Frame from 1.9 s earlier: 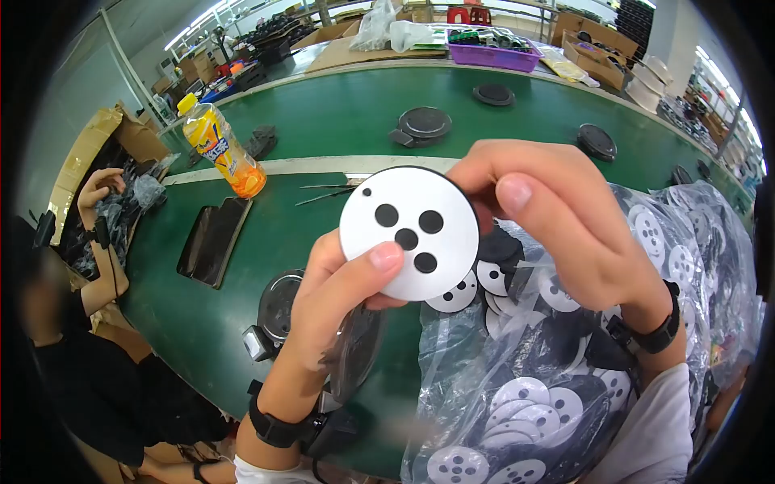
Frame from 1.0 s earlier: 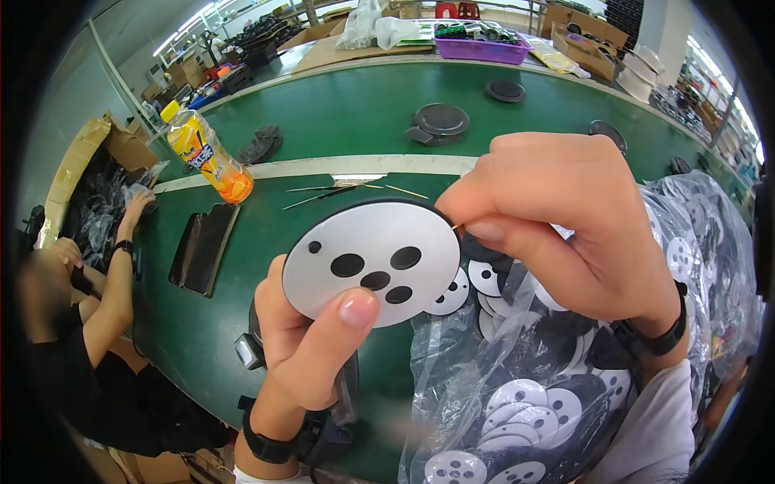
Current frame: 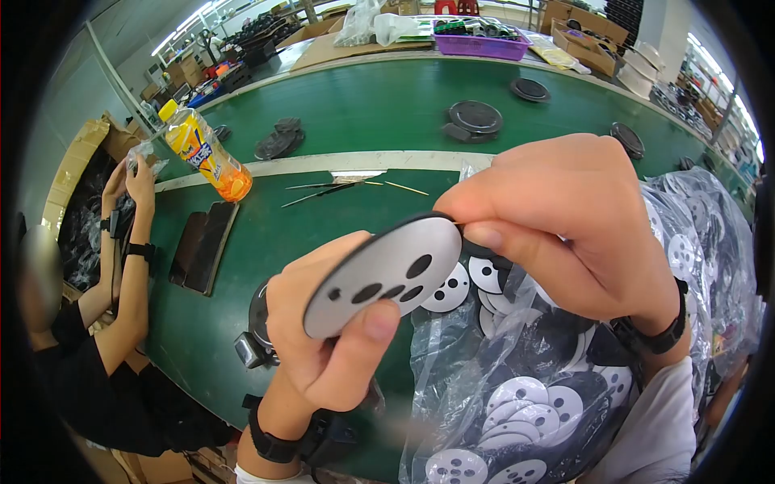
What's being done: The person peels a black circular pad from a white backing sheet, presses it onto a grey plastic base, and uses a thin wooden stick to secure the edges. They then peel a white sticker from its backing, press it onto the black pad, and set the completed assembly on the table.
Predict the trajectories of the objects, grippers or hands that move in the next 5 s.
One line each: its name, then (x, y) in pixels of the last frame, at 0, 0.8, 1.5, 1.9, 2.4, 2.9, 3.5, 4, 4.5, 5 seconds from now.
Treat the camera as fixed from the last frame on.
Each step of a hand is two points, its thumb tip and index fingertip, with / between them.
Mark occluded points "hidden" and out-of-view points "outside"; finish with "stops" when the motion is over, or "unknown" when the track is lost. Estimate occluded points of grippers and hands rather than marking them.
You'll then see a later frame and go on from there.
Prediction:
black round adhesive pad: (381, 273) (389, 258) (358, 239) (371, 238) (269, 185) (415, 265) (398, 286) (197, 369) (218, 351) (257, 350)
white perforated backing sheet: (385, 277) (396, 255) (385, 262) (390, 271) (375, 224) (345, 223) stops
grey translucent plastic base: (371, 397) (393, 389) (372, 377) (339, 366) (284, 296) (349, 367) (312, 334) (289, 362) (290, 358) (280, 357)
thin wooden toothpick: (459, 225) (471, 221) hidden hidden hidden (446, 208) hidden hidden hidden (438, 321)
left hand: (372, 300)/(365, 269) (396, 278)/(406, 259) (377, 269)/(406, 259) (316, 205)/(404, 234) (231, 189)/(276, 190) (369, 239)/(392, 251) (277, 203)/(332, 246) (304, 222)/(328, 271) (318, 229)/(335, 275) (320, 235)/(340, 280)
right hand: (468, 238)/(454, 220) (442, 255)/(459, 212) (440, 270)/(437, 262) (447, 261)/(432, 249) (433, 239)/(409, 215) (440, 176)/(433, 240) (432, 224)/(387, 263) (386, 338)/(355, 320) (384, 363)/(358, 327) (388, 383)/(358, 339)

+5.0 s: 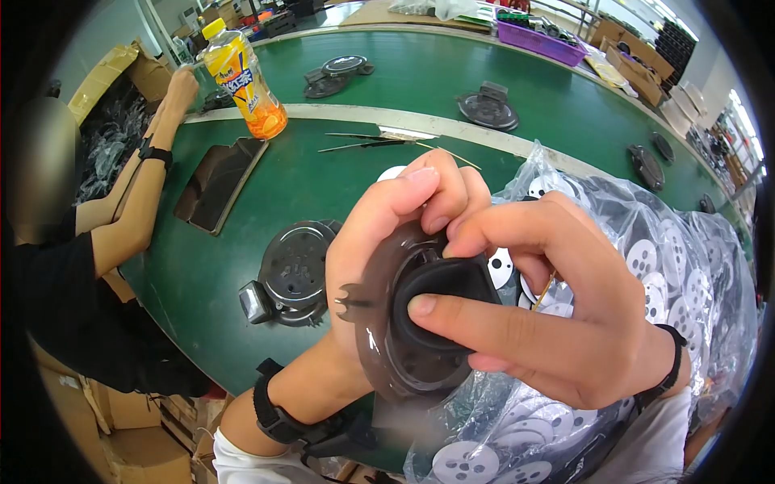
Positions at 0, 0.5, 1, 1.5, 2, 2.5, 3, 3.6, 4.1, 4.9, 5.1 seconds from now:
black round adhesive pad: (446, 296) (441, 314) (417, 336) hidden (160, 385) (591, 245) (568, 74) (615, 51) stops
grey translucent plastic base: (414, 317) (381, 342) (339, 349) (183, 345) (268, 359) (689, 263) (568, 76) (655, 91) stops
thin wooden toothpick: (544, 292) (537, 319) (529, 345) hidden hidden hidden hidden hidden hidden (562, 187) (555, 187)
black round adhesive pad: (488, 262) (488, 262) (488, 262) (488, 262) (488, 262) (488, 262) (488, 262) (496, 263) (490, 165) (533, 200) (516, 205)
white perforated backing sheet: (488, 262) (488, 262) (488, 262) (488, 262) (488, 262) (488, 262) (488, 262) (495, 263) (488, 168) (524, 207) (508, 211)
left hand: (419, 166)/(426, 228) (409, 196)/(436, 211) (394, 207)/(434, 190) (382, 176)/(404, 227) (343, 168)/(364, 213) (312, 163)/(334, 188) (338, 127)/(326, 105) (478, 218)/(475, 194) (491, 170)/(478, 146) (520, 232)/(516, 167) (511, 222)/(513, 175)
right hand: (469, 362)/(442, 304) (467, 371)/(433, 320) (444, 400)/(415, 336) (441, 395)/(413, 335) (450, 375)/(416, 331) (462, 345)/(463, 277) (591, 92)/(601, 74) (503, 260)/(501, 231) (588, 164)/(555, 140) (586, 198)/(579, 186) (585, 198)/(581, 186)

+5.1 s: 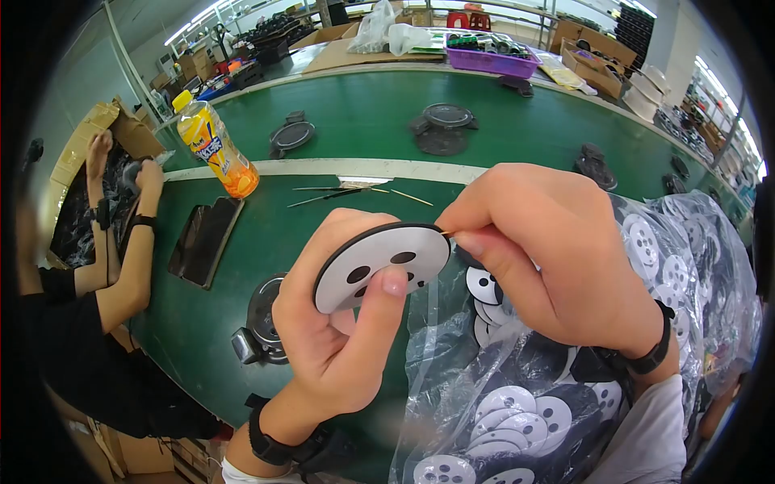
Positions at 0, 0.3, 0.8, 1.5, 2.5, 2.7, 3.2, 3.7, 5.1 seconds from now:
thin wooden toothpick: (447, 232) (445, 239) hidden hidden hidden (428, 224) (420, 237) (412, 249) (473, 173)
black round adhesive pad: (380, 265) (382, 264) (390, 267) (402, 266) (305, 182) (320, 176) (328, 173) (314, 164) (434, 209)
white perforated backing sheet: (381, 269) (384, 267) (390, 270) (399, 274) (421, 255) (409, 216) (439, 332) (367, 271) (372, 298)
left hand: (398, 272)/(398, 233) (393, 267)/(392, 230) (398, 274)/(403, 233) (407, 283)/(420, 229) (268, 176)/(291, 184) (269, 177)/(297, 186) (269, 186)/(307, 195) (257, 188)/(295, 191) (308, 326)/(279, 272)
right hand: (480, 235)/(470, 227) (473, 246)/(463, 232) (435, 267)/(451, 232) (434, 260)/(459, 243) (448, 249)/(434, 232) (435, 235)/(416, 204) (446, 298)/(430, 278) (423, 254)/(411, 244) (464, 199)/(407, 173)

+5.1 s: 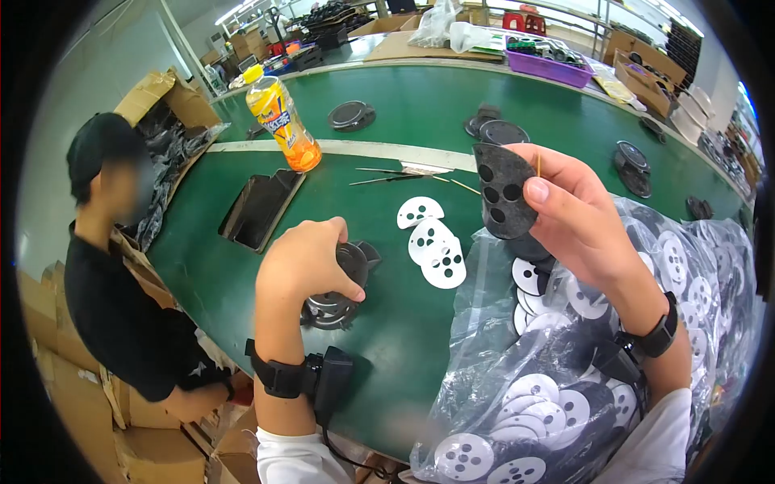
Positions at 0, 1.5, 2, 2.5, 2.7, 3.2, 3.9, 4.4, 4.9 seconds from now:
thin wooden toothpick: (539, 167) (548, 193) hidden hidden hidden (532, 219) (532, 213) (586, 165) (572, 182)
black round adhesive pad: (505, 192) (485, 191) (481, 186) (490, 192) (486, 193) (504, 191) (506, 191) (507, 199) (520, 213)
grey translucent plastic base: (339, 271) (446, 193) (451, 198) (454, 203) (456, 203) (471, 196) (487, 192) (497, 197) (508, 210)
left hand: (362, 294)/(340, 242) (467, 229)/(450, 167) (471, 240)/(447, 174) (473, 241)/(452, 183) (480, 245)/(461, 188) (484, 257)/(459, 176) (477, 249)/(466, 181) (451, 207)/(458, 170) (457, 223)/(458, 176)
right hand: (532, 186)/(483, 161) (519, 215)/(490, 166) (506, 232)/(488, 172) (510, 228)/(489, 176) (505, 232)/(489, 178) (501, 244)/(497, 178) (527, 218)/(501, 175) (527, 196)/(525, 153) (518, 195)/(537, 201)

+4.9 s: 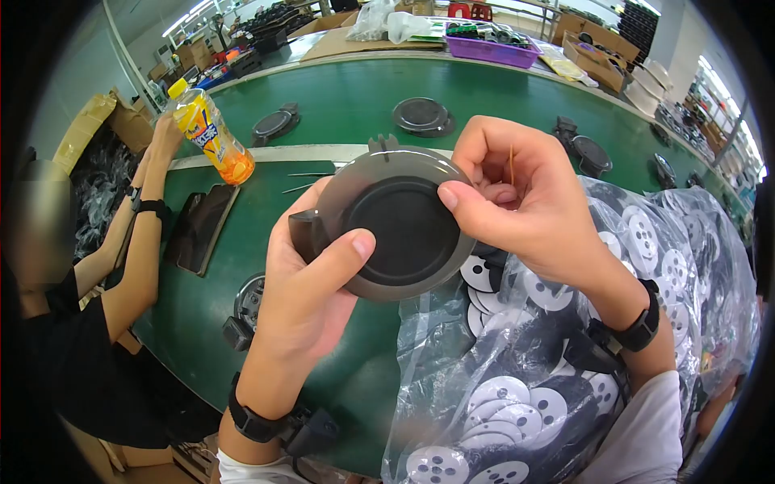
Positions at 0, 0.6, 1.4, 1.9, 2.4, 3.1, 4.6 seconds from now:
thin wooden toothpick: (511, 166) hidden hidden hidden hidden (430, 210) (424, 235)
black round adhesive pad: (400, 230) (516, 117) (550, 104) stops
grey translucent plastic base: (392, 224) (516, 118) (548, 106) stops
black round pad with white backing: hidden (477, 232) (475, 230) (455, 210) (374, 202) (373, 266) (362, 276)
left hand: (367, 232)/(372, 174) (253, 173)/(266, 163) (329, 196)/(338, 196) (354, 194)/(372, 201) (362, 209)/(388, 184) (349, 271)/(360, 211) (374, 269)/(357, 256)
right hand: (443, 190)/(470, 193) (523, 113)/(527, 99) (495, 246)/(485, 215) (483, 215)/(476, 194) (469, 219)/(472, 181) (462, 205)/(440, 204) (451, 223)/(435, 219)

